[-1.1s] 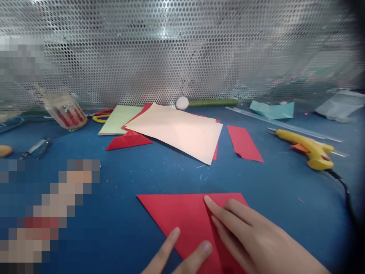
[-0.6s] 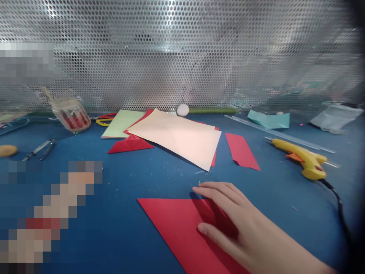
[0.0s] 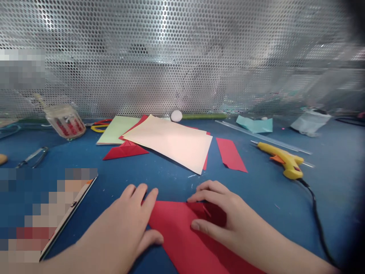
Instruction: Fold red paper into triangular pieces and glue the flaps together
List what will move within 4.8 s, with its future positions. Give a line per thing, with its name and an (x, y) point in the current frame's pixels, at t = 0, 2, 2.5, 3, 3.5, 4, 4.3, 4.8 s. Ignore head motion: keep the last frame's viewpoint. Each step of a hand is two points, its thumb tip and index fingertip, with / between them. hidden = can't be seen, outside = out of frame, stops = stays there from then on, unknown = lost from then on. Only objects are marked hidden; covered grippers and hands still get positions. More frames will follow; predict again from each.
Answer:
large folded red paper sheet: (186, 236) (175, 257) (173, 238) (177, 227) (175, 226) (175, 225) (172, 206) (175, 218)
left hand: (150, 227)/(157, 196) (118, 270)/(157, 230) unknown
right hand: (191, 218)/(187, 209) outside (207, 268)/(218, 273) (197, 232)/(196, 222) (201, 223)/(188, 239) (202, 223)/(185, 239) (202, 226)/(185, 239) (204, 265)/(178, 213)

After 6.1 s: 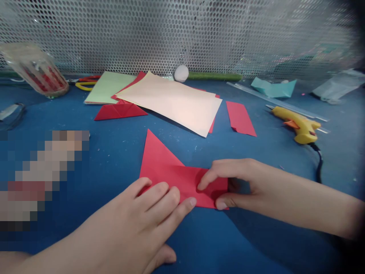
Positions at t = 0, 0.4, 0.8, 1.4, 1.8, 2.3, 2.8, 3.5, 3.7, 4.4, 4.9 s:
large folded red paper sheet: (175, 178) (175, 177) (174, 180) (171, 179) (168, 179) (168, 179) (168, 179) (167, 180) (167, 180) (166, 180) (163, 178)
left hand: (183, 249)/(186, 211) (170, 246)/(173, 210) (154, 173)/(157, 175) (156, 184)/(166, 152) (156, 182)/(162, 146) (158, 192)/(163, 147) (157, 195)/(164, 146) (153, 195)/(164, 144) stops
right hand: (212, 197)/(203, 200) (213, 198)/(200, 210) (219, 201)/(189, 208) (206, 204)/(187, 210) (204, 207)/(175, 209) (201, 207)/(173, 205) (201, 204)/(172, 205) (195, 203)/(170, 205) (195, 201)/(169, 205) (191, 206)/(159, 205) (174, 216)/(146, 201)

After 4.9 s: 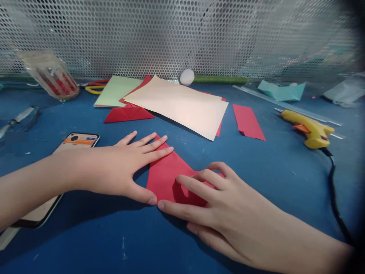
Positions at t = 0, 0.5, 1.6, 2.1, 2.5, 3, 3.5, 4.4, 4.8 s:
large folded red paper sheet: (172, 181) (177, 183) (181, 184) (184, 185) (183, 187) (182, 185) (182, 183) (178, 182) (182, 182)
right hand: (184, 220)/(155, 204) (209, 210)/(196, 217) (202, 203)/(187, 163) (199, 211)/(200, 168) (206, 201)/(217, 197) (210, 192)/(228, 195) (213, 190)/(198, 179) (204, 201)/(176, 208) (233, 198)/(201, 214)

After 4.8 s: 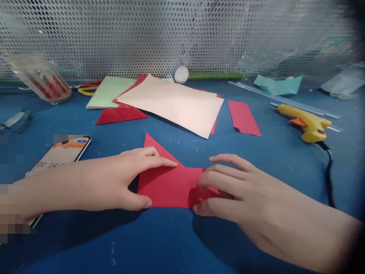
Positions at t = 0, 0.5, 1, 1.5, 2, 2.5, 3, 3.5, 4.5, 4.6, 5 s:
large folded red paper sheet: (174, 183) (175, 182) (175, 183) (175, 183) (176, 183) (175, 183) (177, 182) (186, 179) (188, 209) (189, 215) (188, 222)
left hand: (149, 198)/(174, 167) (135, 195)/(167, 164) (152, 194)/(169, 165) (155, 199)/(177, 172) (134, 196)/(168, 171) (133, 198)/(169, 164) (135, 197)/(165, 171) (148, 205)/(172, 158) (152, 148)/(156, 144) (160, 183)/(175, 172) (181, 249)/(179, 198)
right hand: (225, 198)/(193, 214) (241, 198)/(240, 228) (212, 193)/(204, 213) (202, 201)/(170, 211) (225, 205)/(215, 228) (199, 196)/(184, 162) (195, 208)/(182, 168) (204, 179)/(214, 187) (200, 172)/(188, 163) (202, 171)/(189, 168) (205, 170)/(192, 173)

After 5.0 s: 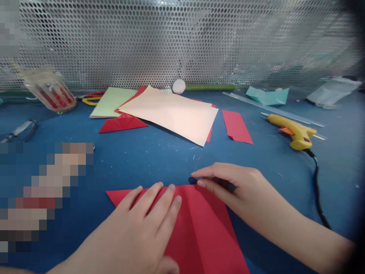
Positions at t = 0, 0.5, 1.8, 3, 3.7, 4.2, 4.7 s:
large folded red paper sheet: (187, 227) (186, 225) (185, 224) (185, 225) (188, 226) (186, 225) (187, 215)
left hand: (180, 254)/(178, 204) (184, 240)/(182, 209) (181, 222)/(183, 196) (175, 225)/(188, 199) (176, 229)/(186, 207) (168, 209)/(176, 190) (173, 214)/(182, 197)
right hand: (202, 177)/(190, 179) (199, 184)/(189, 191) (203, 186)/(190, 194) (204, 187)/(192, 197) (206, 191)/(194, 199) (203, 186)/(188, 180) (206, 178)/(190, 169)

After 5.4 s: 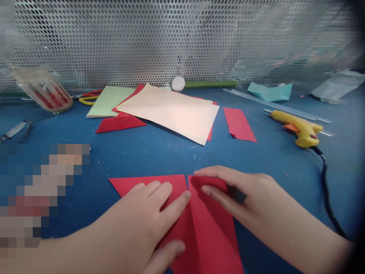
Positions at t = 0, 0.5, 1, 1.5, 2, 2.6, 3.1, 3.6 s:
large folded red paper sheet: (188, 221) (189, 214) (188, 216) (189, 217) (191, 220) (191, 213) (197, 213) (193, 207)
left hand: (178, 240)/(189, 199) (185, 242)/(177, 185) (180, 231)/(182, 195) (177, 231)/(185, 199) (177, 256)/(188, 213) (183, 246)/(180, 201) (183, 242)/(189, 221) (181, 224)/(181, 205)
right hand: (207, 185)/(191, 183) (206, 178)/(190, 183) (208, 183)/(188, 184) (208, 185)/(189, 188) (211, 185)/(192, 187) (207, 183)/(190, 185) (211, 187)/(195, 193) (209, 191)/(192, 191)

